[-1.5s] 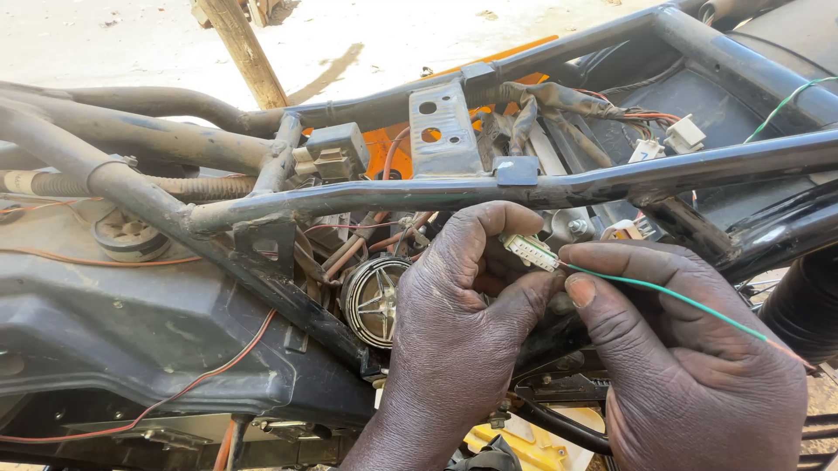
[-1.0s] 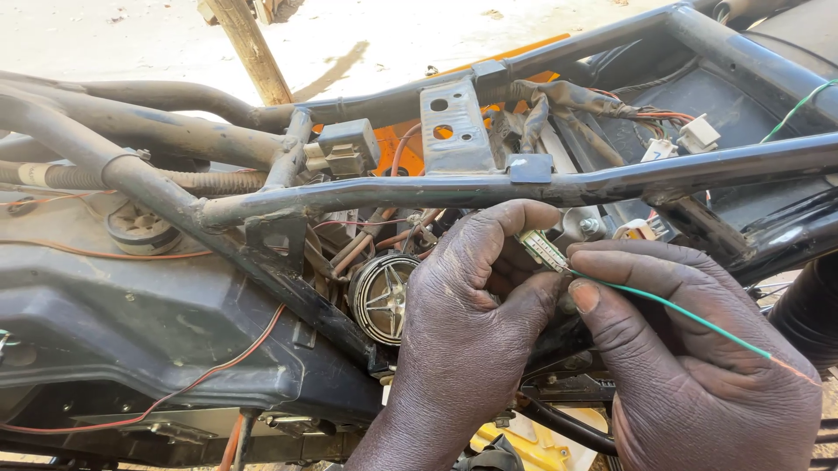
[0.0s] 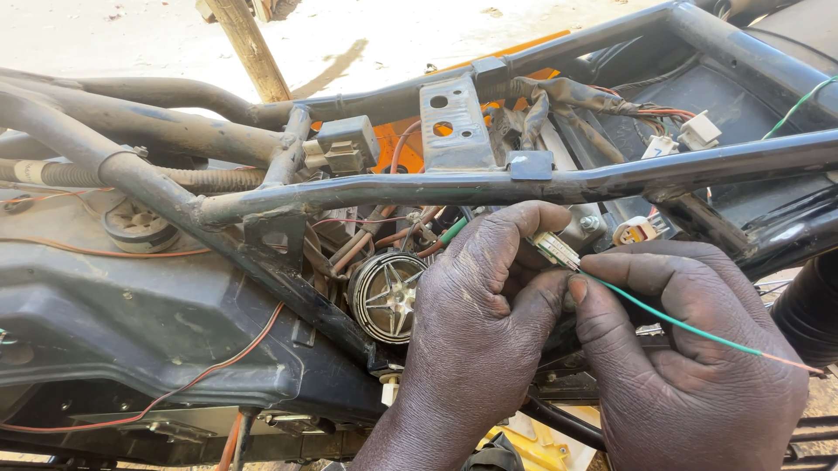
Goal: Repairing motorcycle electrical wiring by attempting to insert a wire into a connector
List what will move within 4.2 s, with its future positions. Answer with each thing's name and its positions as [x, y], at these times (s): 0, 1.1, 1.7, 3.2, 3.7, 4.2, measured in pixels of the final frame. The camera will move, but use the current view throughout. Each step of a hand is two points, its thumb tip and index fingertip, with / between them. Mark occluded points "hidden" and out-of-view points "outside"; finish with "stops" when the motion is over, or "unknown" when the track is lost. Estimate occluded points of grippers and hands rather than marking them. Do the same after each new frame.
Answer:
short green wire with stripped ends: [694, 330] [694, 323] [681, 322] [698, 336] [681, 341] [678, 342]
right hand: [583, 261]/[589, 260] [583, 261]/[595, 279] [589, 271]/[591, 293] [593, 279]/[596, 277] stops

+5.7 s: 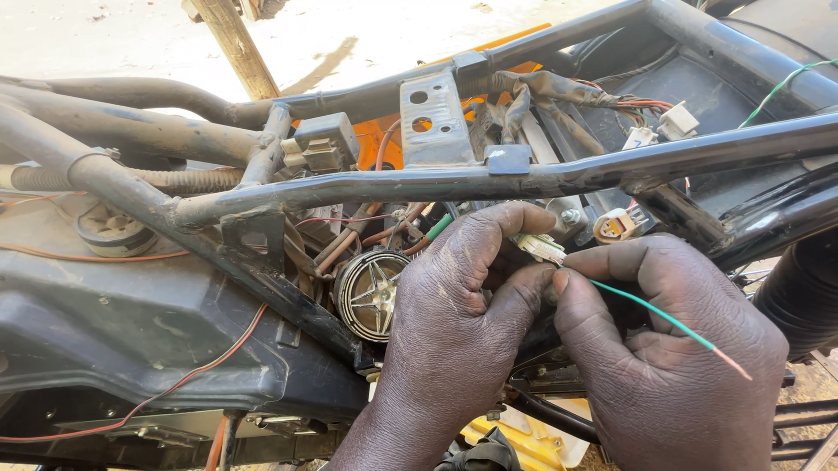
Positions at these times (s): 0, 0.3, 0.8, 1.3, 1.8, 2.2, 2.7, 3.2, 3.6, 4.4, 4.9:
white multi-pin connector: [538, 247] [537, 247] [536, 249] [537, 247] [530, 243] [539, 250] [490, 240] [510, 241] [521, 237] stops
short green wire with stripped ends: [663, 314] [659, 308] [648, 314] [653, 301] [668, 339] [545, 342] [495, 377] [681, 280] [662, 302] [661, 300] [658, 296]
left hand: [542, 272]/[549, 225] [546, 270]/[548, 225] [535, 272]/[546, 230] [545, 267]/[545, 228] [547, 268]/[527, 225] [544, 276]/[543, 231] [501, 257]/[481, 223] [519, 259]/[509, 223] [528, 254]/[524, 211] [530, 257]/[527, 212] [532, 261]/[528, 216]
right hand: [573, 272]/[575, 269] [570, 266]/[575, 286] [568, 275]/[565, 268] [568, 260]/[572, 314] [578, 270]/[580, 273] [568, 291]/[595, 228] [493, 315]/[483, 280] [597, 255]/[603, 233] [564, 268]/[579, 244] [569, 264]/[576, 245] [567, 265]/[572, 245]

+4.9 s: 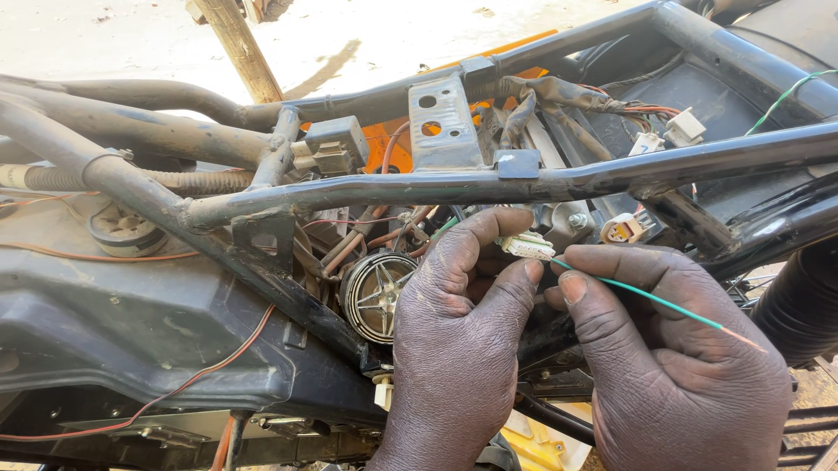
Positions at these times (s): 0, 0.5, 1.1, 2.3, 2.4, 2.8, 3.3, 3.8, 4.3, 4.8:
white multi-pin connector: [528, 246] [532, 250] [537, 255] [538, 254] [539, 254] [547, 251] [540, 247] [541, 249] [546, 254] [546, 254]
short green wire with stripped ends: [663, 301] [662, 306] [671, 288] [666, 318] [669, 311] [729, 299] [668, 321] [664, 325] [667, 332] [680, 335]
left hand: [537, 265]/[533, 221] [536, 268]/[536, 225] [542, 278]/[551, 235] [542, 280]/[549, 235] [543, 279]/[547, 232] [547, 274]/[548, 229] [544, 270]/[536, 221] [546, 270]/[544, 228] [539, 276]/[547, 232] [545, 276]/[550, 231]
right hand: [572, 270]/[577, 250] [567, 263]/[578, 258] [580, 247]/[577, 297] [576, 273]/[573, 271] [576, 270]/[572, 275] [635, 246]/[615, 334] [580, 269]/[583, 262] [581, 270]/[583, 273] [582, 265]/[586, 282] [591, 255]/[622, 348]

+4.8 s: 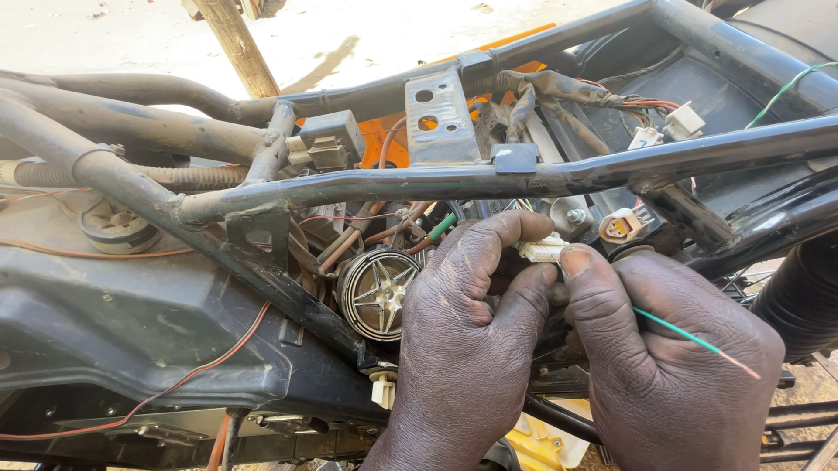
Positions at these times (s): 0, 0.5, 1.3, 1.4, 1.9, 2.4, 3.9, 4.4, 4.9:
white multi-pin connector: [543, 249] [541, 256] [549, 256] [550, 256] [549, 246] hidden [544, 247] [544, 247] [559, 241]
short green wire with stripped ends: [678, 330] [679, 327] [646, 333] [644, 326] [673, 310] [670, 299] [655, 321] [662, 322] [728, 349]
left hand: [542, 271]/[548, 226] [554, 263]/[564, 236] [551, 265]/[564, 258] [550, 259]/[565, 243] [547, 264]/[551, 224] [548, 264]/[571, 245] [541, 271]/[547, 227] [555, 270]/[550, 231] [551, 263]/[560, 219]
right hand: [589, 249]/[620, 344] [574, 254]/[584, 322] [581, 272]/[579, 276] [581, 271]/[579, 267] [584, 262]/[586, 282] [588, 246]/[616, 338] [575, 274]/[575, 287] [576, 265]/[569, 294] [633, 263]/[596, 309]

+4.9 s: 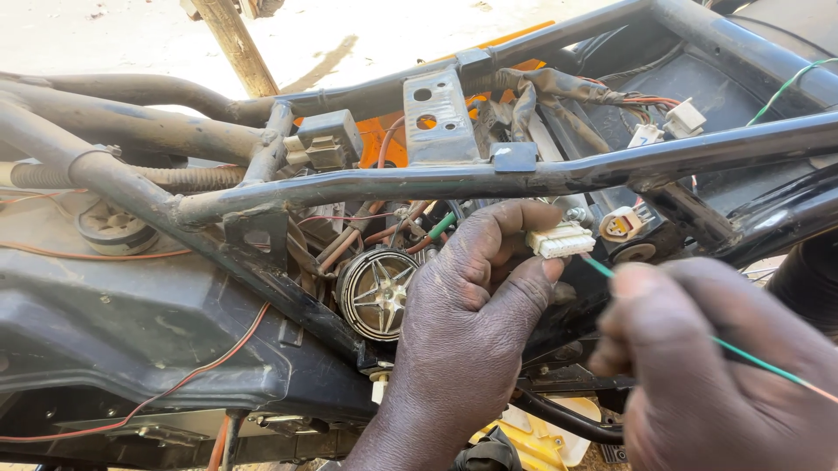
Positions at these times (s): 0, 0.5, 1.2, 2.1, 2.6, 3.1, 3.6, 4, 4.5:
short green wire with stripped ends: [733, 349] [707, 335] [695, 325] [700, 321] [666, 336] [677, 329] [701, 330] [673, 329] [683, 322]
left hand: [553, 263]/[562, 218] [548, 263]/[547, 216] [548, 265]/[552, 216] [564, 267]/[588, 256] [564, 263]/[590, 230] [558, 270]/[564, 218] [560, 265]/[563, 225] [556, 272]/[563, 222] [560, 271]/[565, 216]
right hand: [636, 263]/[599, 310] [618, 271]/[596, 326] [614, 261]/[594, 321] [621, 248]/[590, 300] [596, 272]/[592, 262] [583, 268]/[589, 292] [598, 254]/[596, 311] [584, 274]/[586, 273] [585, 266]/[586, 290]

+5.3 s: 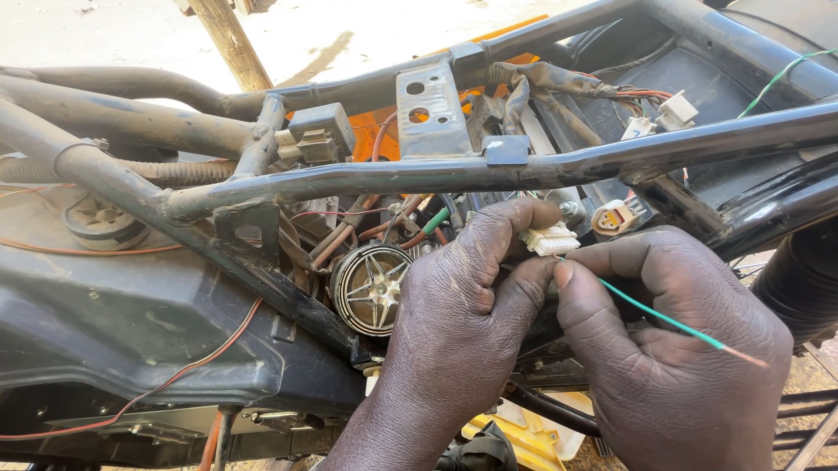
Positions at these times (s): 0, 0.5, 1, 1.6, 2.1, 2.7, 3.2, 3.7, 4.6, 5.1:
short green wire with stripped ends: [663, 317] [733, 313] [696, 314] [691, 287] [718, 274] [716, 303] [726, 293] [688, 303] [683, 292] [683, 294]
left hand: [545, 264]/[552, 212] [549, 264]/[555, 214] [557, 268]/[559, 218] [549, 261]/[557, 246] [558, 259]/[557, 251] [549, 250]/[561, 190] [552, 258]/[553, 211] [554, 257]/[554, 210] [554, 254]/[559, 216] [552, 260]/[561, 219]
right hand: [572, 261]/[576, 266] [625, 234]/[589, 337] [590, 247]/[579, 271] [590, 239]/[578, 274] [587, 245]/[590, 258] [612, 246]/[608, 209] [611, 237]/[615, 212] [586, 261]/[592, 257] [585, 248]/[594, 244] [585, 250]/[582, 259]

